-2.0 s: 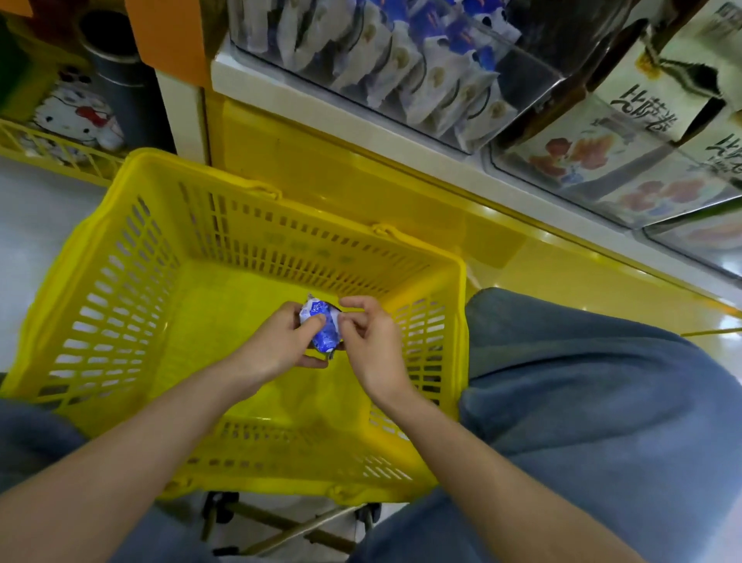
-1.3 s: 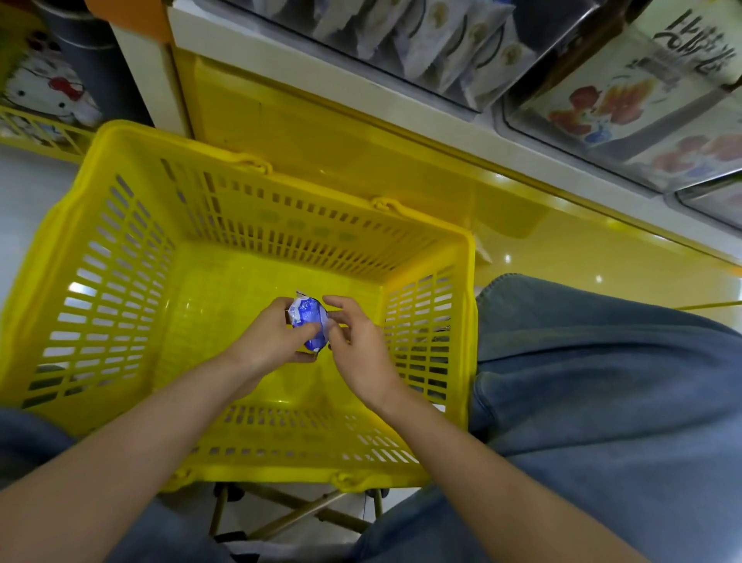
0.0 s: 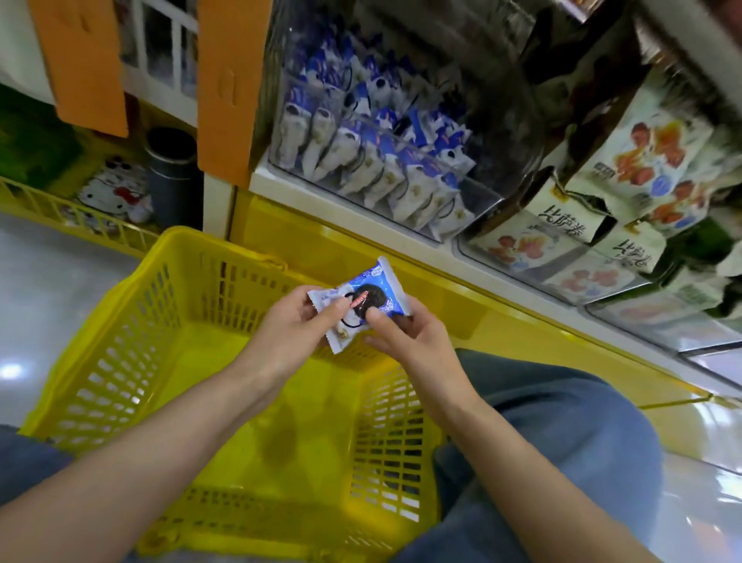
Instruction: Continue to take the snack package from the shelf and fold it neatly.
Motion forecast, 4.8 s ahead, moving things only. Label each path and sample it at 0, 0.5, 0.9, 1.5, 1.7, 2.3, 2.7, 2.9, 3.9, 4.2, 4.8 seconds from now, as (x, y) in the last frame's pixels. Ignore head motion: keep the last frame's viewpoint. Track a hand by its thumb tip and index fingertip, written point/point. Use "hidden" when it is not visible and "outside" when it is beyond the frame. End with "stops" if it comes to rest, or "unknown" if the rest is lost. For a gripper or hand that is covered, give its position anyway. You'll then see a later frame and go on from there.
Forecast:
blue and white cookie packet: (361, 303) (491, 81) (430, 83) (427, 83) hidden hidden hidden hidden hidden hidden hidden
blue and white cookie packet: hidden hidden hidden hidden hidden (443, 56) (388, 142) (344, 261) (321, 372) (318, 354) (305, 387)
left hand: (346, 299)/(349, 295) (418, 111)/(423, 87) (393, 114)/(363, 141) (389, 114)/(368, 139) (387, 116)/(367, 141) (391, 113)/(384, 123) (363, 162)/(352, 172) (323, 252)/(317, 237) (321, 327)/(318, 341) (319, 347)/(310, 345) (308, 350)/(317, 364)
right hand: (371, 310)/(366, 295) (495, 74)/(501, 69) (427, 74)/(437, 89) (432, 67)/(425, 84) (421, 98)/(434, 117) (449, 55)/(453, 52) (406, 154)/(417, 101) (352, 267)/(359, 227) (323, 333)/(323, 339) (335, 334)/(333, 334) (316, 361)/(313, 360)

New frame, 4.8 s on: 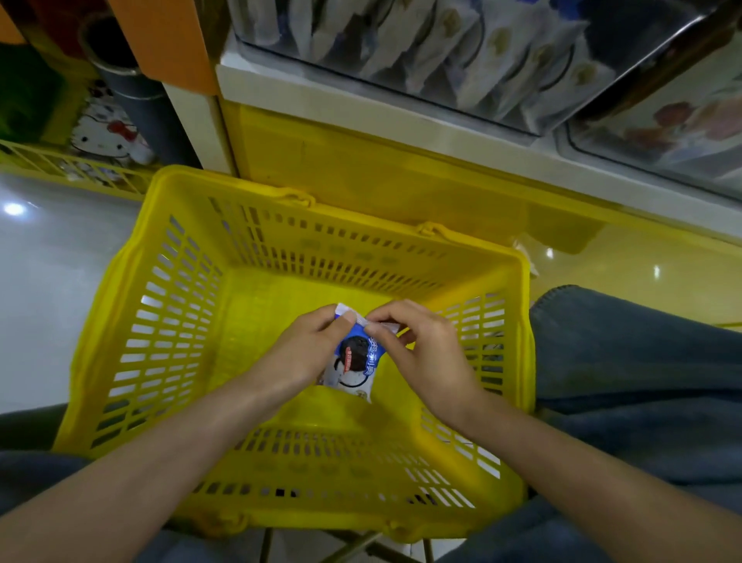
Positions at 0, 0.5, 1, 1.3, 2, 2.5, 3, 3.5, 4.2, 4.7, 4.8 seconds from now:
blue and white cookie packet: (355, 354) (372, 319) (351, 313) (354, 317) (372, 315) (355, 317) (372, 288) (350, 266) outside outside outside
left hand: (354, 307)/(366, 326) (371, 316)/(362, 315) (355, 307)/(362, 286) (346, 301)/(355, 293) (358, 307)/(368, 297) (335, 289)/(354, 296) (346, 278)/(364, 284) (327, 248)/(345, 236) outside outside outside
right hand: (364, 322)/(361, 321) (356, 333)/(366, 304) (352, 322)/(367, 294) (374, 299)/(367, 291) (370, 304)/(371, 291) (350, 317)/(362, 285) (348, 307)/(369, 279) (380, 296)/(393, 273) outside outside outside

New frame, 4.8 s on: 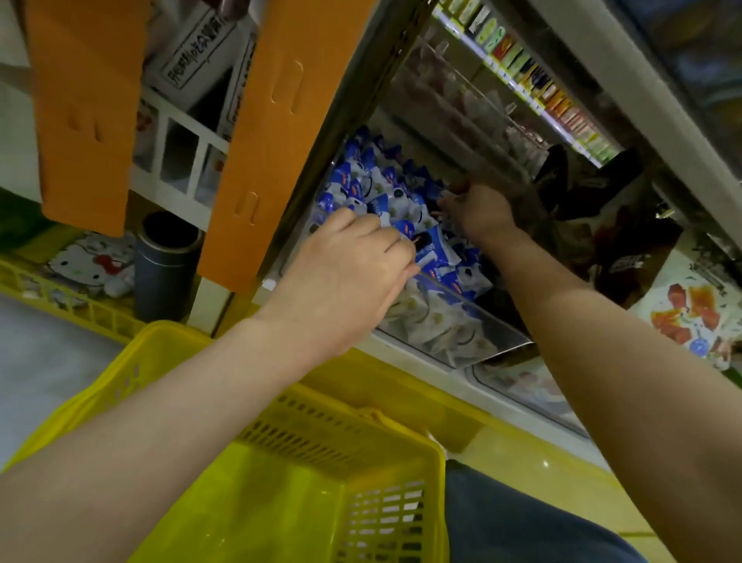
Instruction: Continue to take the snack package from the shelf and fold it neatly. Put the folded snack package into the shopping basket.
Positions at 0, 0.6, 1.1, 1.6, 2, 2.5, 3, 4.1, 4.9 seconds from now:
blue and white cookie packet: hidden hidden (464, 204) (462, 320) (356, 453) (327, 484) (331, 481) (343, 556) (263, 548)
left hand: (412, 261)/(392, 266) (413, 260)/(397, 261) (414, 261)/(401, 263) (377, 385)/(380, 372) (342, 469)/(345, 434) (315, 433)/(315, 445) (322, 435)/(312, 450) (339, 517)/(345, 525) (248, 552)/(244, 531)
right hand: (443, 193)/(448, 194) (458, 218)/(465, 214) (478, 188)/(481, 183) (480, 317)/(485, 308) (389, 415)/(363, 422) (342, 434)/(336, 453) (352, 442)/(347, 454) (361, 492)/(358, 500) (425, 490)/(441, 464)

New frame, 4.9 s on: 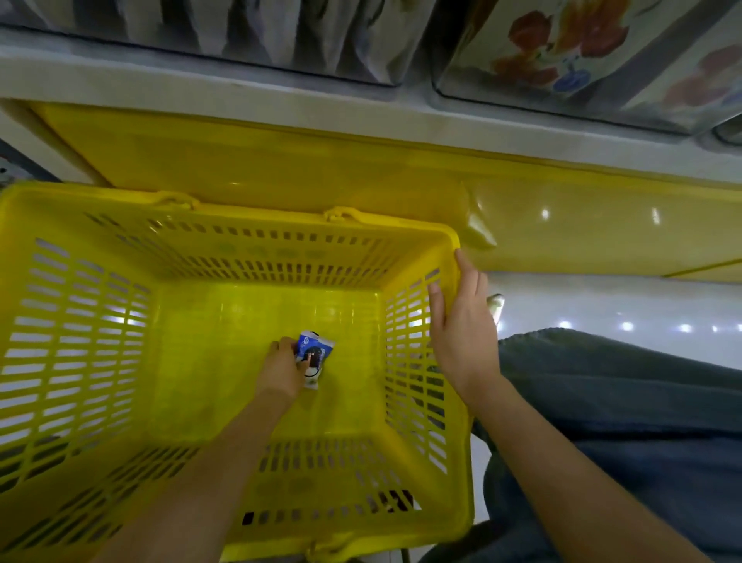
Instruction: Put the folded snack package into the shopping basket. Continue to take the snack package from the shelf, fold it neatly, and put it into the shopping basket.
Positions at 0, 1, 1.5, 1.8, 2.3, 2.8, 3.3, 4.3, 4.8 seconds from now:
blue and white cookie packet: hidden hidden hidden hidden outside outside (230, 328) (224, 348) (209, 397)
left hand: (298, 363)/(292, 349) outside outside outside outside (92, 201)/(83, 146) (230, 308)/(220, 299) (212, 356)/(199, 334) (162, 370)/(169, 374)

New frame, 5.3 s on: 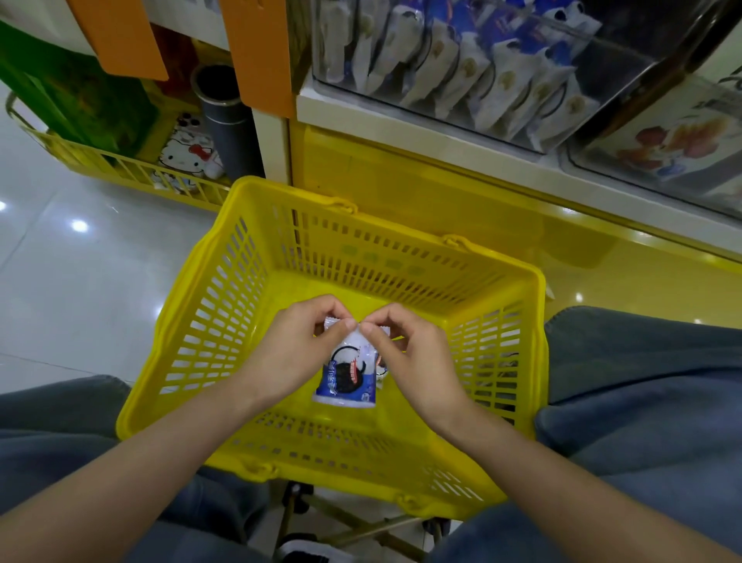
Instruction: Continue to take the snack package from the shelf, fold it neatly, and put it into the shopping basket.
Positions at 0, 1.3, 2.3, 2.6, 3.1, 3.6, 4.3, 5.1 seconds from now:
blue and white cookie packet: (351, 363) (343, 330) (348, 371) (338, 361) (344, 355) (348, 348) (398, 230) outside
left hand: (355, 316)/(354, 330) (356, 308)/(369, 303) (340, 351)/(356, 335) (334, 334)/(338, 338) (331, 329)/(341, 344) (337, 317)/(336, 329) (397, 214)/(394, 188) outside
right hand: (358, 323)/(357, 332) (351, 324)/(345, 310) (354, 354)/(344, 350) (341, 333)/(360, 320) (337, 351)/(347, 334) (331, 362)/(351, 330) (398, 231)/(394, 210) outside

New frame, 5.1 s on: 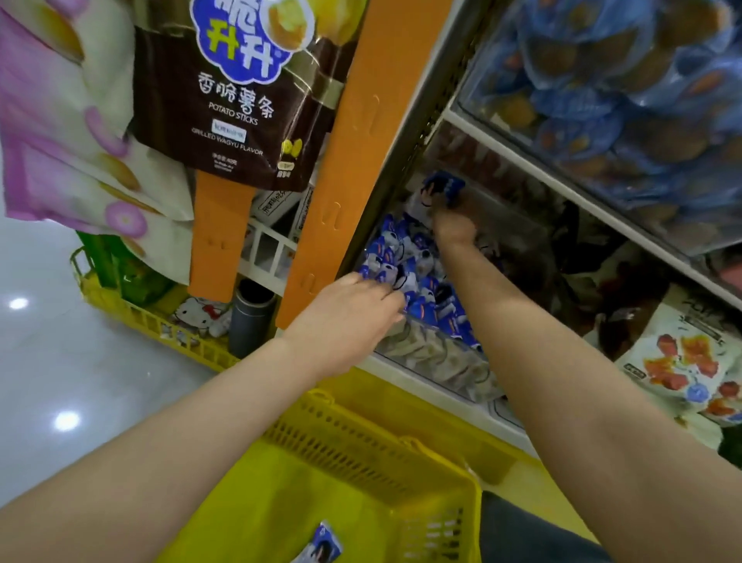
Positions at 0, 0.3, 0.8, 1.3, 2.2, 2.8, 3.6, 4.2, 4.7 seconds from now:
blue and white cookie packet: (434, 199) (411, 205) (405, 209) hidden hidden hidden hidden hidden hidden
blue and white cookie packet: hidden hidden hidden hidden (460, 260) (393, 433) (403, 460) (396, 498) (404, 485)
left hand: (406, 310)/(405, 304) (387, 320)/(396, 312) (393, 316)/(397, 313) (396, 313)/(397, 315) (389, 309)/(406, 303) (389, 398)/(396, 408) (404, 465)/(395, 451) (386, 454)/(394, 463) (384, 451)/(386, 444)
right hand: (447, 193)/(452, 200) (406, 206)/(417, 205) (398, 211)/(407, 209) (414, 213)/(415, 216) (482, 261)/(482, 254) (410, 419)/(416, 415) (428, 432)/(426, 437) (392, 463)/(389, 443) (418, 439)/(415, 451)

